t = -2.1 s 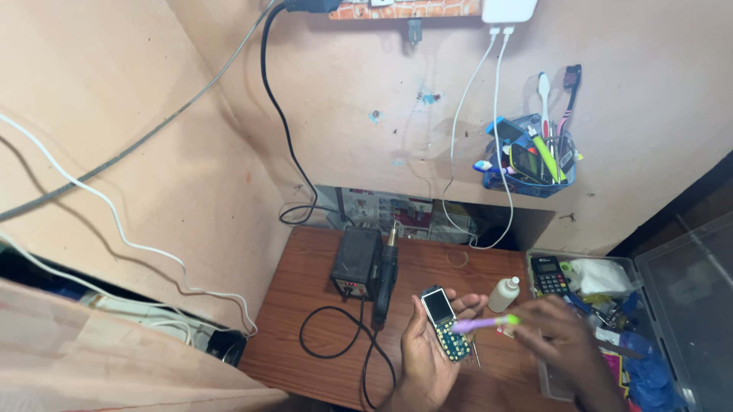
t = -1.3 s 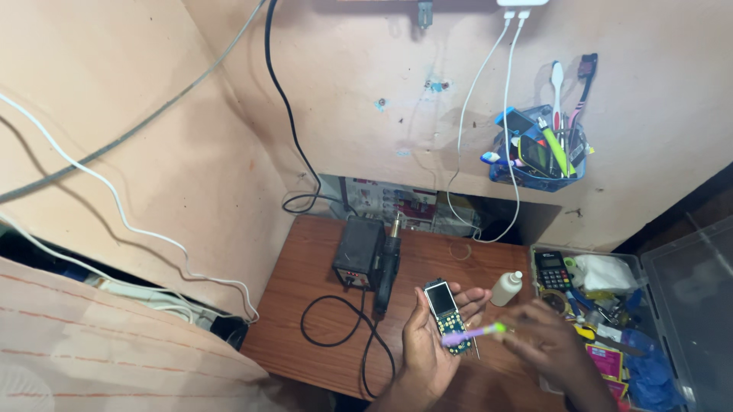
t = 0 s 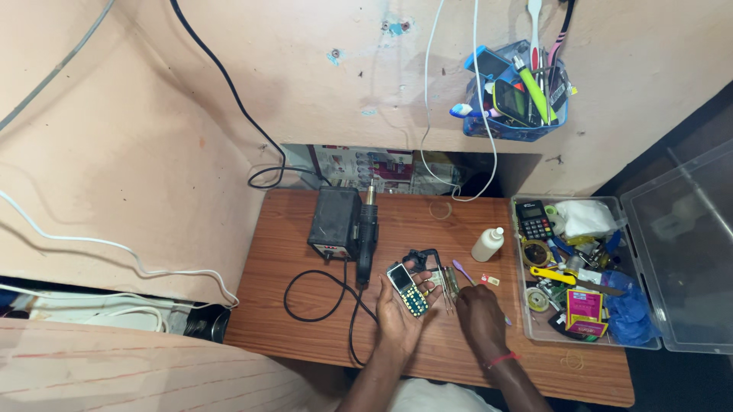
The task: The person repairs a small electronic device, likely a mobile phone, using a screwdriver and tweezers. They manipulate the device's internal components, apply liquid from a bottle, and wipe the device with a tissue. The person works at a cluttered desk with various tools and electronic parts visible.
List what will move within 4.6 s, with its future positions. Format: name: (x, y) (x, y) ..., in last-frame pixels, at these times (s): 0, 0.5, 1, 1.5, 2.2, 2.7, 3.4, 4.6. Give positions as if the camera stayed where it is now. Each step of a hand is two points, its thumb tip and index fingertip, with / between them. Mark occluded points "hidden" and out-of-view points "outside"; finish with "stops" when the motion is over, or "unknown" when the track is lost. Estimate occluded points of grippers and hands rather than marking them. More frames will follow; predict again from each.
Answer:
opened keypad phone with exposed circuit board: (408, 291) (414, 291) (406, 300) (390, 309) (385, 306) (384, 305) (386, 304) (390, 297)
gold precision screwdriver with purple cap: (454, 283) (451, 275) (496, 322) (475, 336) (465, 327) (462, 329) (460, 327) (461, 316)
left hand: (377, 273)/(411, 264) (381, 272)/(422, 268) (361, 271)/(411, 272) (352, 273)/(405, 277) (351, 272)/(396, 277) (350, 270)/(397, 276) (351, 271)/(398, 275) (354, 268)/(401, 270)
right hand: (460, 299)/(462, 296) (451, 290)/(454, 293) (468, 323)/(469, 312) (445, 328)/(442, 315) (436, 320)/(435, 307) (433, 324)/(431, 309) (431, 319)/(428, 307) (432, 312)/(429, 302)

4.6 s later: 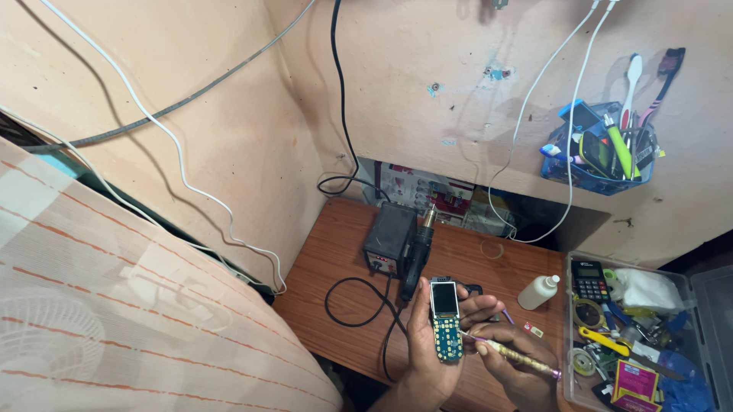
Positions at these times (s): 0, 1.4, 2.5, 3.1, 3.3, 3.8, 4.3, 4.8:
opened keypad phone with exposed circuit board: (447, 319) (418, 288) (409, 281) (406, 280) (403, 278) (406, 277) (428, 281) (434, 285)
gold precision screwdriver with purple cap: (514, 356) (485, 302) (474, 294) (470, 290) (467, 286) (471, 288) (493, 296) (494, 305)
left hand: (415, 285)/(463, 296) (389, 257)/(429, 264) (379, 254)/(418, 254) (376, 254)/(414, 253) (374, 252)/(410, 251) (379, 250)/(415, 250) (401, 253)/(440, 257) (407, 256)/(445, 262)
right hand: (481, 348)/(479, 338) (455, 305)/(449, 295) (447, 295)/(446, 288) (444, 293)/(443, 286) (442, 288)/(439, 282) (444, 290)/(443, 285) (467, 296)/(461, 291) (467, 303)/(464, 298)

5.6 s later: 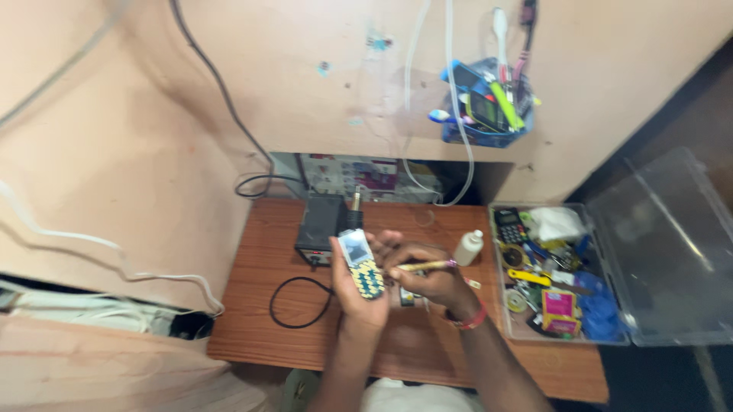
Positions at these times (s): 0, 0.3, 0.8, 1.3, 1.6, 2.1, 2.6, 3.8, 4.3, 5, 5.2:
opened keypad phone with exposed circuit board: (361, 263) (374, 281) (383, 287) (385, 288) (383, 287) (384, 291) stops
gold precision screwdriver with purple cap: (421, 267) (442, 287) (456, 301) (458, 300) (453, 299) (456, 304) (465, 312) (461, 311) stops
left hand: (329, 240)/(368, 237) (341, 253)/(382, 254) (349, 259)/(396, 263) (349, 261)/(395, 262) (348, 260)/(392, 261) (349, 264)/(394, 263) (352, 263)/(400, 266) stops
right hand: (394, 275)/(391, 271) (412, 291)/(408, 286) (422, 301)/(421, 296) (423, 299)/(421, 293) (420, 300)/(418, 293) (422, 305)/(420, 298) (432, 310)/(428, 302) (426, 308)/(419, 298) stops

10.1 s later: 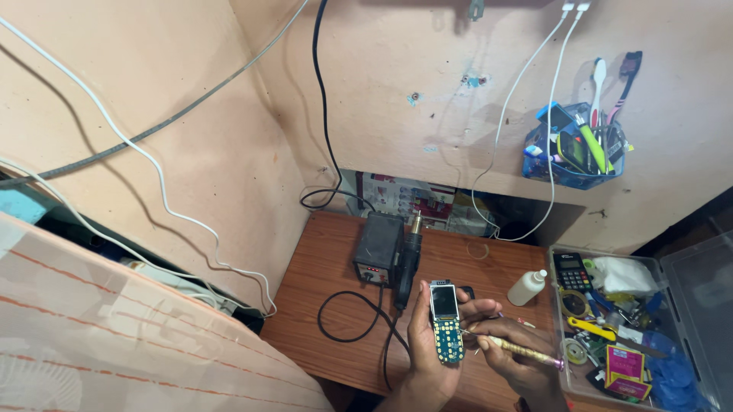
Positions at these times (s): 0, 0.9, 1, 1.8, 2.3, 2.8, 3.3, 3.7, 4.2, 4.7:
opened keypad phone with exposed circuit board: (446, 323) (462, 323) (462, 321) (463, 318) (461, 317) (458, 308) (449, 306) stops
gold precision screwdriver with purple cap: (517, 349) (533, 353) (532, 350) (535, 349) (533, 345) (531, 336) (516, 331) stops
left hand: (417, 286)/(463, 299) (431, 286)/(479, 299) (431, 285)/(477, 298) (432, 283)/(480, 295) (430, 281)/(478, 293) (427, 273)/(473, 283) (417, 273)/(460, 279) stops
right hand: (480, 342)/(475, 331) (495, 343)/(489, 332) (495, 342)/(491, 330) (498, 341)/(492, 328) (495, 336)/(489, 325) (492, 328)/(485, 319) (482, 320)/(477, 314) stops

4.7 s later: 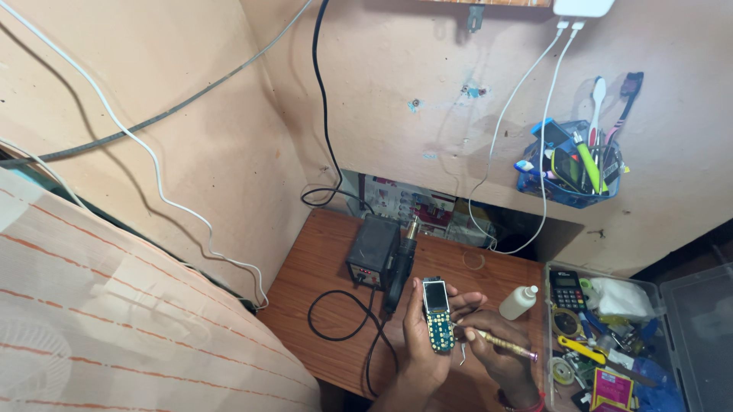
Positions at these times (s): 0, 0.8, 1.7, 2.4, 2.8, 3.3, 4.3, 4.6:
opened keypad phone with exposed circuit board: (438, 315) (457, 327) (451, 319) (444, 317) (444, 318) (442, 319) stops
gold precision screwdriver with purple cap: (498, 342) (520, 350) (513, 345) (507, 345) (507, 344) (505, 345) stops
left hand: (411, 282)/(452, 292) (425, 294)/(469, 303) (422, 286)/(464, 296) (417, 285)/(460, 294) (416, 285)/(459, 295) stops
right hand: (467, 332)/(461, 326) (488, 342)/(480, 336) (480, 336)/(473, 330) (476, 335)/(470, 328) (475, 334)/(468, 328) (473, 336)/(466, 329) stops

